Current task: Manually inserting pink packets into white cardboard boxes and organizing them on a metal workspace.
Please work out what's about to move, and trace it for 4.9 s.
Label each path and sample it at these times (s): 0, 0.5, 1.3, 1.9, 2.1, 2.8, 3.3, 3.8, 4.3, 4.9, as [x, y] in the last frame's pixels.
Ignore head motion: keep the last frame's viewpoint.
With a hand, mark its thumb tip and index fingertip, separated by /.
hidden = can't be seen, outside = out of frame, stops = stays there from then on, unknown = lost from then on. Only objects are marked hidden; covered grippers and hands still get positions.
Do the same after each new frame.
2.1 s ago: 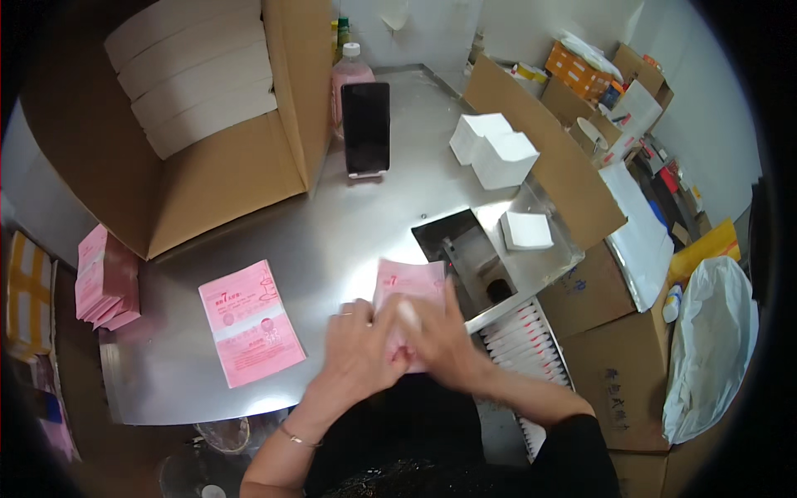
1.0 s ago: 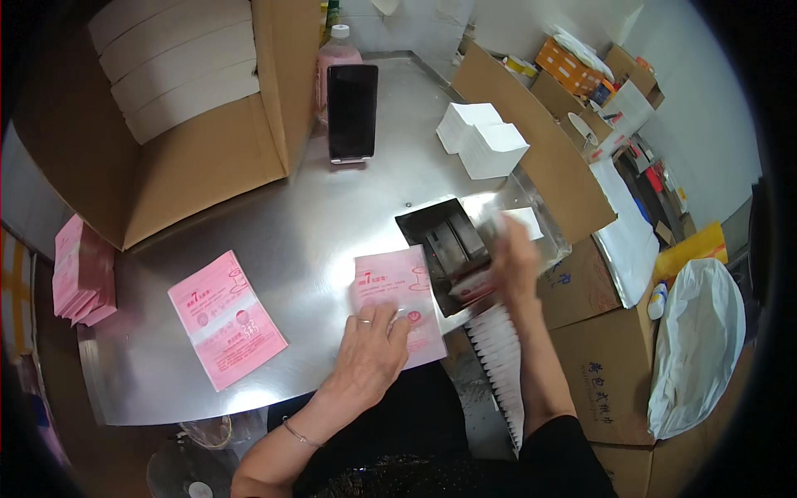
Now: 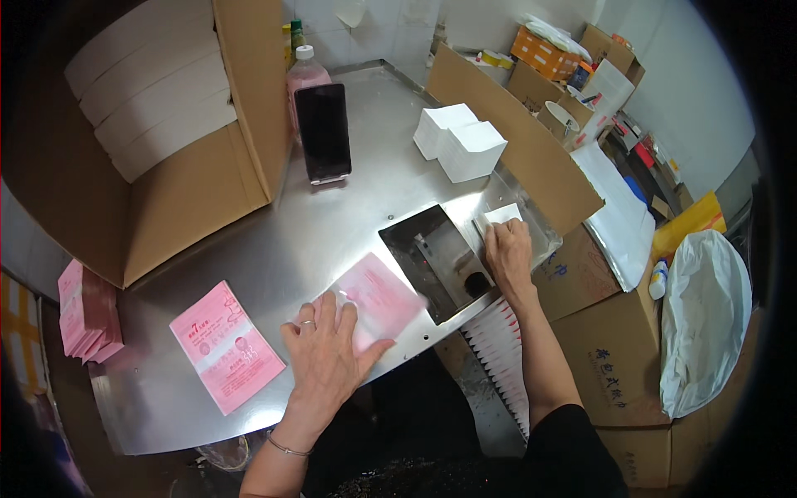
pink tissue packet: [367, 308] [378, 312] [454, 263] hidden hidden hidden hidden hidden hidden hidden
pink tissue packet: [227, 346] [227, 346] [227, 324] [219, 332] [222, 330] [218, 327] [304, 311] [353, 320] [361, 322] [360, 316]
tall white tissue stack: [473, 152] [473, 152] [473, 152] [461, 158] [468, 160] [504, 222] stops
tall white tissue stack: [441, 128] [441, 128] [441, 128] [433, 130] [435, 138] [474, 190] stops
short white tissue stack: [502, 218] [502, 218] [475, 234] hidden hidden hidden hidden hidden hidden hidden
left hand: [373, 337]/[350, 309] [380, 355]/[372, 302] [238, 353]/[216, 318] [224, 366]/[220, 363] [224, 365]/[221, 363] [224, 353]/[219, 349] [311, 361]/[313, 349] [361, 340]/[355, 335] [367, 340]/[364, 331] [369, 359]/[351, 314]
right hand: [491, 233]/[492, 229] [375, 332]/[370, 313] [487, 239]/[491, 237] [458, 113]/[467, 119] [432, 112]/[441, 122] [536, 183]/[541, 177] [496, 222]/[503, 217] [502, 220]/[503, 218] [507, 224]/[507, 218] [373, 354]/[366, 330]

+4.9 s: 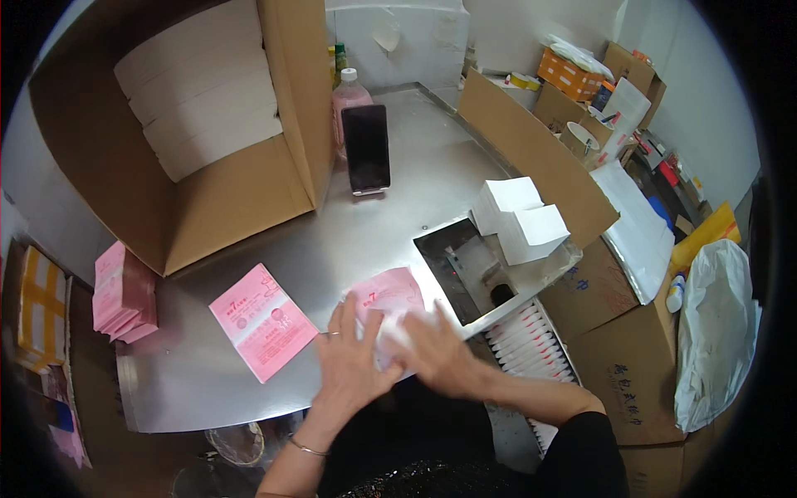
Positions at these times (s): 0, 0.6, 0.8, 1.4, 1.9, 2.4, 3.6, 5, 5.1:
pink tissue packet: [391, 314] [393, 314] [393, 311] [406, 290] [473, 271] [473, 271] hidden hidden hidden
pink tissue packet: [263, 321] [263, 321] [263, 321] [263, 321] [259, 317] [365, 315] [394, 307] [480, 274] [480, 274]
folded white tissues: hidden hidden hidden hidden hidden [532, 226] [394, 336] hidden hidden
left hand: [396, 358]/[382, 312] [406, 341]/[388, 310] [400, 338]/[383, 315] [406, 353]/[404, 301] [272, 361]/[271, 348] [372, 355]/[375, 333] [416, 353]/[378, 317] [264, 353]/[259, 337] [265, 353]/[261, 337]
right hand: [400, 352]/[395, 328] [522, 237]/[527, 231] [528, 235]/[529, 232] [405, 304]/[401, 288] [514, 244]/[518, 230] [531, 242]/[532, 223] [528, 241]/[529, 239] stops

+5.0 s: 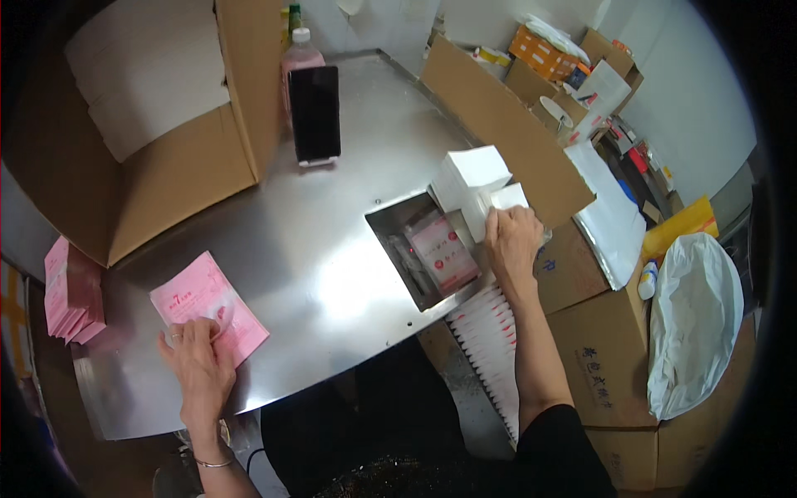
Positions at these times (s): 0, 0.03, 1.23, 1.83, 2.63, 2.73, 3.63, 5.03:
pink tissue packet: [209, 311] [209, 310] [337, 299] [373, 307] [436, 249] [436, 249] hidden hidden
pink tissue packet: hidden hidden [206, 319] [206, 319] [206, 319] [207, 313] [353, 308] [365, 308]
left hand: [213, 347]/[207, 331] [214, 348]/[208, 331] [359, 316]/[335, 287] [370, 339]/[364, 307] [234, 358]/[229, 343] [211, 352]/[201, 339] [352, 339]/[357, 328] [360, 344]/[357, 303]
right hand: [489, 217]/[498, 213] [490, 217]/[497, 211] [487, 218]/[489, 222] [469, 246]/[465, 223] [455, 239]/[456, 220] [483, 223]/[487, 209] [495, 222]/[494, 205] [412, 310]/[398, 292]

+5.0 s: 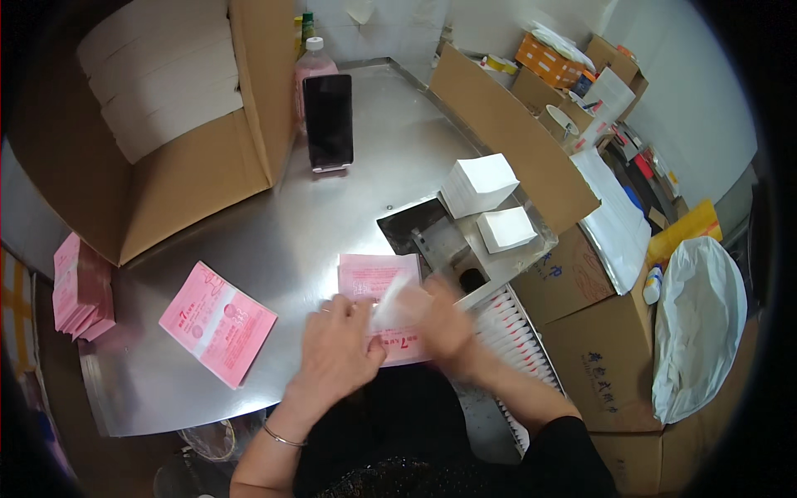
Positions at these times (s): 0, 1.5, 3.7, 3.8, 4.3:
pink tissue packet: [218, 322] [365, 306] [454, 262] [454, 262] hidden
pink tissue packet: hidden [228, 322] [230, 321] [227, 309] [376, 305]
folded white tissues: hidden hidden hidden [496, 232] [372, 314]
left hand: [374, 345]/[374, 304] [364, 335]/[366, 324] [228, 351]/[224, 331] [234, 351]/[234, 329] [378, 345]/[357, 293]
right hand: [426, 312]/[414, 294] [513, 233]/[510, 222] [499, 238]/[504, 237] [501, 239]/[503, 237] [381, 331]/[376, 306]

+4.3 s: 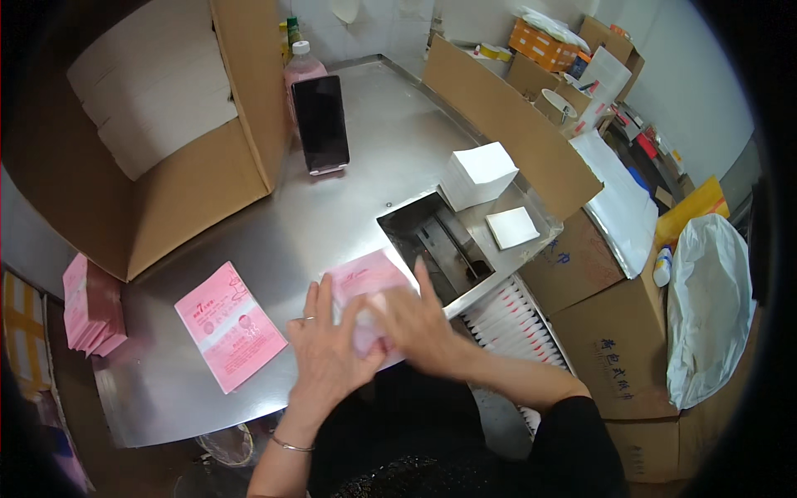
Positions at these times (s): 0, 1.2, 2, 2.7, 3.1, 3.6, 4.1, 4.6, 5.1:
pink tissue packet: [374, 305] [366, 302] [378, 309] [355, 298] [369, 261] [443, 250] [443, 250] hidden hidden
pink tissue packet: [230, 326] [230, 326] [230, 326] [230, 326] [230, 326] [230, 326] [222, 324] [347, 307] [380, 312]
tall white tissue stack: [479, 176] [479, 176] [479, 176] [479, 176] [479, 176] [459, 176] [493, 207] stops
folded white tissues: hidden [464, 161] [408, 229] [359, 295] hidden hidden hidden hidden hidden
folded white tissues: hidden hidden hidden hidden hidden hidden hidden [493, 198] [478, 209]
left hand: [379, 344]/[354, 295] [373, 322]/[352, 305] [378, 344]/[368, 314] [360, 331]/[338, 293] [356, 335]/[346, 282] [248, 363]/[241, 342] [229, 351]/[228, 337] [349, 331]/[344, 326] [377, 341]/[374, 325]
right hand: [381, 330]/[374, 306] [465, 171]/[469, 168] [432, 252]/[419, 230] [384, 309]/[359, 285] [359, 266]/[355, 258] [455, 196]/[466, 170] [481, 217]/[495, 190] [497, 209]/[497, 208] [474, 238]/[471, 207]

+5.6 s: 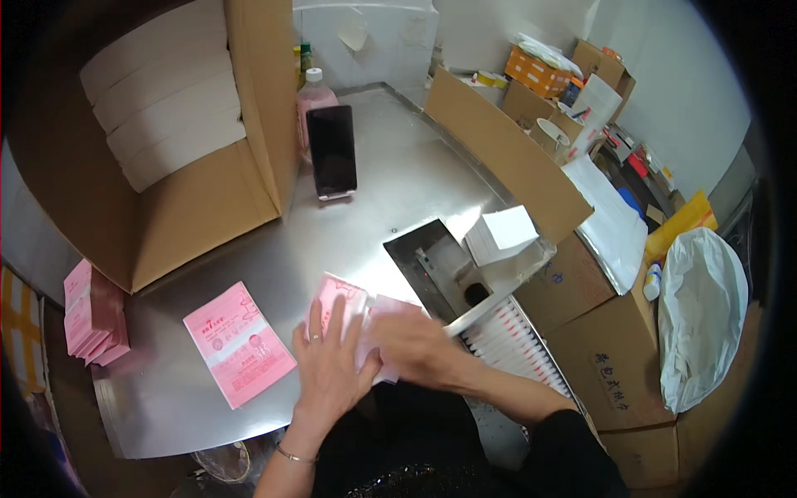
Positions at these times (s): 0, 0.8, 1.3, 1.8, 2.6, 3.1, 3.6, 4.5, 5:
pink tissue packet: [364, 326] [388, 326] [399, 280] [445, 277] hidden hidden hidden hidden hidden
pink tissue packet: [239, 344] [239, 344] [239, 344] [237, 338] [370, 317] [361, 321] [383, 332] [446, 276] hidden
pink tissue packet: hidden hidden hidden hidden [233, 346] [233, 346] [233, 346] [233, 336] [382, 331]
folded white tissues: hidden hidden hidden hidden hidden [489, 230] [431, 264] hidden hidden
left hand: [372, 354]/[358, 314] [387, 350]/[376, 327] [359, 361]/[358, 316] [232, 376]/[226, 360] [388, 365]/[367, 315] [374, 345]/[352, 316] [379, 367]/[371, 335] [241, 372]/[237, 357] [379, 367]/[377, 344]
right hand: [393, 331]/[385, 322] [497, 246]/[496, 226] [399, 284]/[393, 264] [489, 239]/[493, 232] [371, 341]/[363, 327] [488, 240]/[494, 233] [448, 298]/[439, 277] [485, 244]/[489, 237] [434, 307]/[424, 288]

